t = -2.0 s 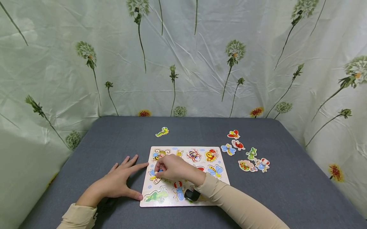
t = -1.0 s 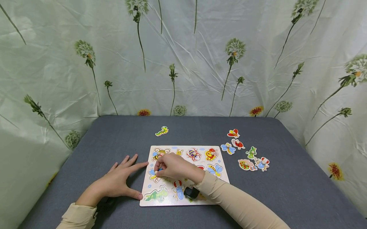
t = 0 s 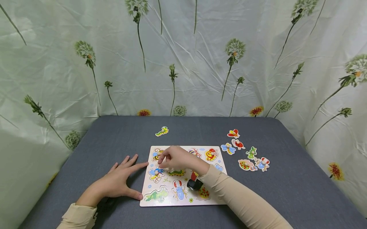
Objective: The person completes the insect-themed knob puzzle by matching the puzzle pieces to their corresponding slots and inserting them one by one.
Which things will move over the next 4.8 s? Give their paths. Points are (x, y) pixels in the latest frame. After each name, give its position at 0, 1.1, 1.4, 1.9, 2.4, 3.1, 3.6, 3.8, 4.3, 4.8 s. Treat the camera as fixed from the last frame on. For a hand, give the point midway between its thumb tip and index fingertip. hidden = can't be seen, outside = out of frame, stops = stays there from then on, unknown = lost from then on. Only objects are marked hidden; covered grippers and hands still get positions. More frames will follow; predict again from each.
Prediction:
green caterpillar puzzle piece: (162, 132) (162, 132) (162, 132) (162, 132) (161, 132) (161, 132) (162, 133) (162, 133) (165, 133) (169, 135)
right hand: (157, 168) (160, 141) (158, 136) (157, 131) (157, 132) (159, 132) (160, 132) (161, 133) (164, 133) (169, 134)

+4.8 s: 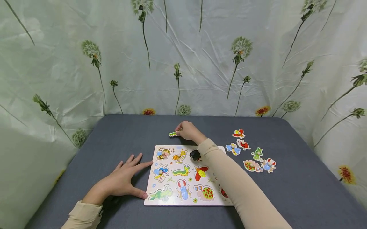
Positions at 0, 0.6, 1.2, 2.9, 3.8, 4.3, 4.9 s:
green caterpillar puzzle piece: (174, 134) (176, 137) (179, 142) (180, 166) (179, 172) stops
right hand: (173, 134) (176, 137) (178, 141) (179, 166) (179, 174) stops

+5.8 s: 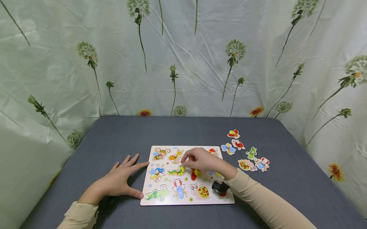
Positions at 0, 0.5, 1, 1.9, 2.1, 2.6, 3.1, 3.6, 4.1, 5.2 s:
red-winged yellow firefly puzzle piece: (233, 134) (233, 134) (233, 134) (233, 134) (233, 134) (233, 134) (233, 134) (232, 133) (227, 132) (224, 133)
right hand: (181, 167) (190, 159) (204, 146) (231, 130) (233, 130) (235, 134) (234, 136) (233, 136) (227, 135) (225, 136)

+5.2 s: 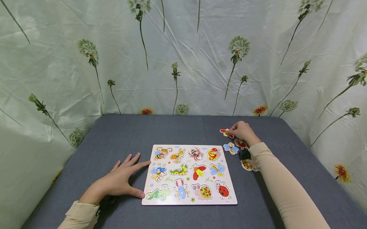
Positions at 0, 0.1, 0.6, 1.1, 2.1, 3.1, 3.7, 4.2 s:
red-winged yellow firefly puzzle piece: (227, 133) (227, 133) (226, 134) (226, 133) (225, 134) (219, 141) (214, 150) (211, 158)
right hand: (228, 135) (228, 135) (226, 134) (227, 133) (225, 133) (219, 141) (215, 149) (210, 157)

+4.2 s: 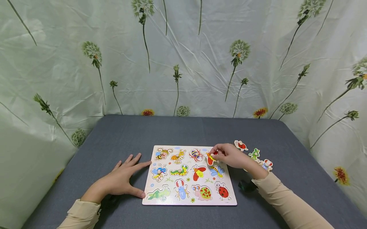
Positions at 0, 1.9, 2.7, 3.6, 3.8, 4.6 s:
red-winged yellow firefly puzzle piece: (211, 158) (198, 173) stops
right hand: (210, 158) (197, 172) (197, 174) (197, 174) (198, 174) (207, 164)

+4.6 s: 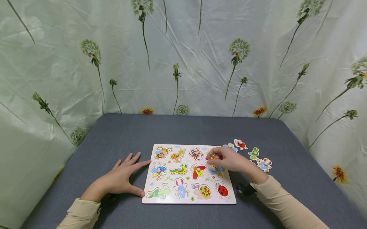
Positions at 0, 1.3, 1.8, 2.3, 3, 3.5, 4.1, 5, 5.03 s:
right hand: (206, 163) (229, 142) (230, 143) (229, 147) (228, 148) (229, 148) stops

